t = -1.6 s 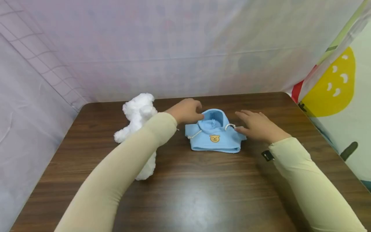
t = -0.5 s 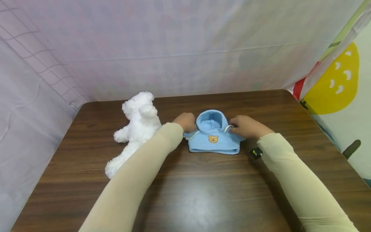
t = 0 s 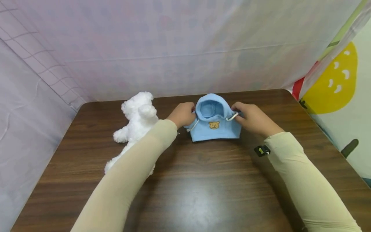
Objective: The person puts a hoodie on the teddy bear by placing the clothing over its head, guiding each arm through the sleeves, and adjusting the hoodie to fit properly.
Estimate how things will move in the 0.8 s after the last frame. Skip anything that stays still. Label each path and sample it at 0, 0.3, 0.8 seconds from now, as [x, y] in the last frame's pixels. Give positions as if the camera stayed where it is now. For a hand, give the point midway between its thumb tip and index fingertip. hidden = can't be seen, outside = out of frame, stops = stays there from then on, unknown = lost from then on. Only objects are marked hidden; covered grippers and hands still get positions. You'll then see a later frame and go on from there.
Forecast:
light blue toy hoodie: [214, 121] [214, 116] [206, 100]
left hand: [199, 114] [198, 109] [190, 92]
right hand: [236, 115] [237, 108] [233, 95]

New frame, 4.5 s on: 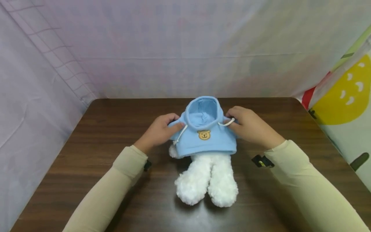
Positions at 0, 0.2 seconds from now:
light blue toy hoodie: [204, 130] [204, 115]
left hand: [188, 125] [187, 111]
right hand: [230, 121] [232, 107]

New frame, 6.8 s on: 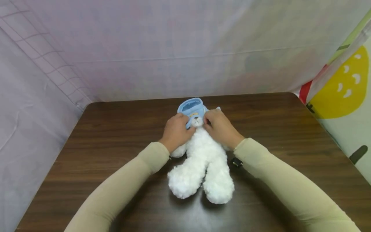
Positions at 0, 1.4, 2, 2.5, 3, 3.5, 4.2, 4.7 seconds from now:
light blue toy hoodie: [193, 109] [198, 120] [199, 126] [201, 130] [200, 130] [200, 128] [195, 113] [197, 105]
white teddy bear: [202, 151] [204, 154] [204, 155] [207, 155] [206, 154] [206, 153] [207, 152] [213, 147]
left hand: [195, 128] [200, 139] [199, 140] [203, 141] [201, 140] [199, 138] [204, 136] [204, 133]
right hand: [210, 124] [215, 132] [214, 129] [216, 139] [216, 139] [223, 130] stops

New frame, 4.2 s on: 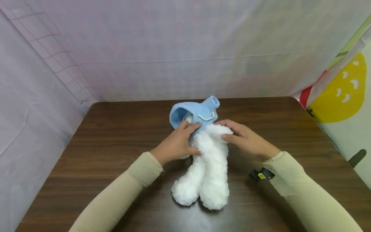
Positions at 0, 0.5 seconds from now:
light blue toy hoodie: [197, 113] [199, 106]

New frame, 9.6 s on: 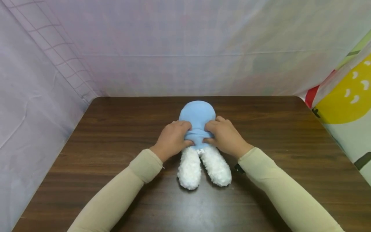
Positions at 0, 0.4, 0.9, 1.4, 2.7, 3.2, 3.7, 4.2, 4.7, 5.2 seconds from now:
light blue toy hoodie: [198, 124] [198, 125] [198, 125] [198, 125] [197, 129] [196, 128] [197, 131] [199, 131] [198, 129] [198, 126]
left hand: [196, 139] [196, 141] [198, 135] [201, 130] [197, 136] [199, 131] [198, 135] [201, 133] [197, 144] [195, 142]
right hand: [211, 139] [213, 141] [211, 134] [208, 129] [210, 133] [209, 133] [210, 133] [212, 132] [214, 135] [218, 140]

